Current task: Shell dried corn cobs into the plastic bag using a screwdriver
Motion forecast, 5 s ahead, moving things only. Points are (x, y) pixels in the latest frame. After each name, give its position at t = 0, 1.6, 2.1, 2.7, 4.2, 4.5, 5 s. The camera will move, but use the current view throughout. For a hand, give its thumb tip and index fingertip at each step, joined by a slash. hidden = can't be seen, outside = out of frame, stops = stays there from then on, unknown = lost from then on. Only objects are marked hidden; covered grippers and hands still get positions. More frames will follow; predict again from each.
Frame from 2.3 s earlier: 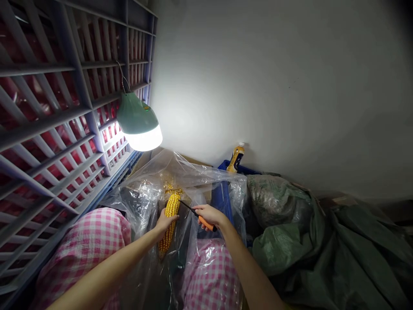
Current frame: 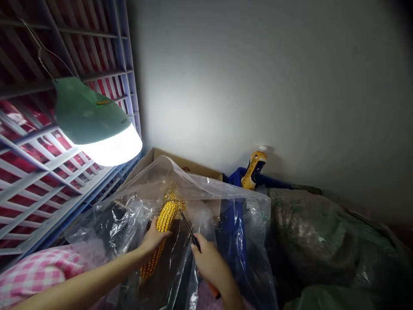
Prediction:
dried yellow corn cob: (159, 240) (164, 243) (167, 233) (167, 229) stops
orange-handled screwdriver: (197, 245) (197, 243) (202, 229) (201, 215) hidden (200, 224) (201, 217)
right hand: (193, 245)/(190, 234) (190, 238)/(188, 226) (195, 230)/(189, 220) (193, 216)/(188, 214) unknown

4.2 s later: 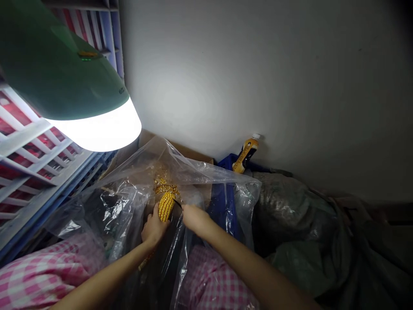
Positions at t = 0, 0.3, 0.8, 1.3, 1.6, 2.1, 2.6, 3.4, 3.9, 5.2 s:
orange-handled screwdriver: hidden (199, 207) (199, 201) (198, 197) (197, 194) (182, 208) (193, 198) (191, 225) (192, 224) (182, 218)

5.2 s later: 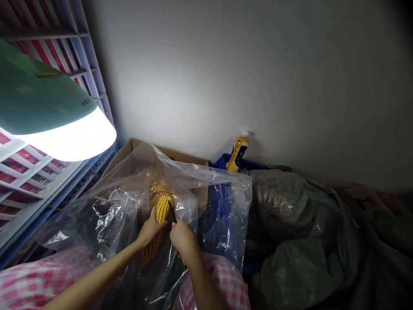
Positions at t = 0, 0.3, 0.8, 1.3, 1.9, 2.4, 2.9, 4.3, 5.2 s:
dried yellow corn cob: (157, 228) (157, 227) (157, 228) (159, 229) (150, 226) (161, 222) (160, 216) hidden (156, 210)
orange-handled screwdriver: (175, 223) (171, 222) (170, 222) (171, 219) (182, 209) (183, 197) (183, 192) (176, 202) (195, 212)
left hand: (166, 220)/(157, 206) (165, 219)/(158, 206) (165, 219)/(158, 208) (166, 231)/(158, 212) (163, 208)/(159, 203) (175, 209)/(175, 202) (153, 183)/(173, 194) unknown
right hand: (175, 224)/(173, 230) (173, 225)/(171, 227) (170, 223)/(167, 228) (167, 218)/(163, 222) (176, 202)/(173, 209) (179, 187)/(175, 196) (182, 189)/(181, 183) (173, 197)/(170, 204) (190, 204)/(189, 214)

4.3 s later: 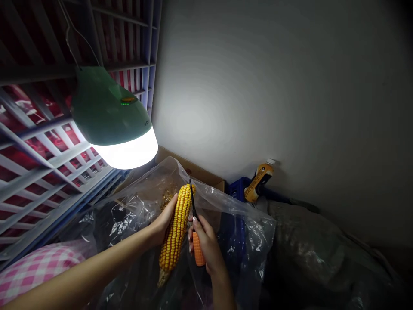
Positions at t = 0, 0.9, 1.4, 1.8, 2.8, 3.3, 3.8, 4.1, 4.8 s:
dried yellow corn cob: hidden (173, 224) (175, 215) (177, 207) (174, 224) (172, 233) (173, 216) (170, 214) (161, 212)
orange-handled screwdriver: (196, 222) (213, 239) (217, 243) (227, 257) (205, 241) (216, 226) (222, 244) (220, 243) (204, 244)
right hand: (194, 217)/(189, 223) (210, 229)/(205, 239) (214, 234)/(208, 243) (223, 245)/(218, 259) (199, 231)/(193, 238) (215, 218)/(209, 227) (214, 237)/(216, 255) (213, 237)/(215, 255) unknown

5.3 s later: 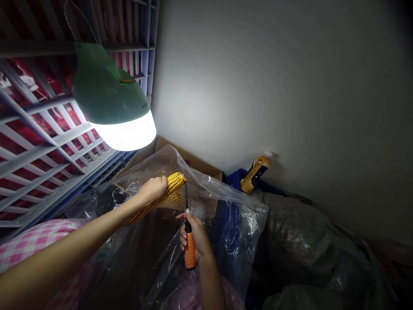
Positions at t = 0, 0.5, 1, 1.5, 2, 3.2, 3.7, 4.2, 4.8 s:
dried yellow corn cob: (157, 195) (157, 196) (156, 196) (157, 197) (159, 196) (161, 191) (153, 197) (157, 197) (152, 217)
orange-handled screwdriver: (188, 226) (189, 224) (190, 222) (188, 227) hidden (192, 231) (202, 221) (194, 231) (201, 222)

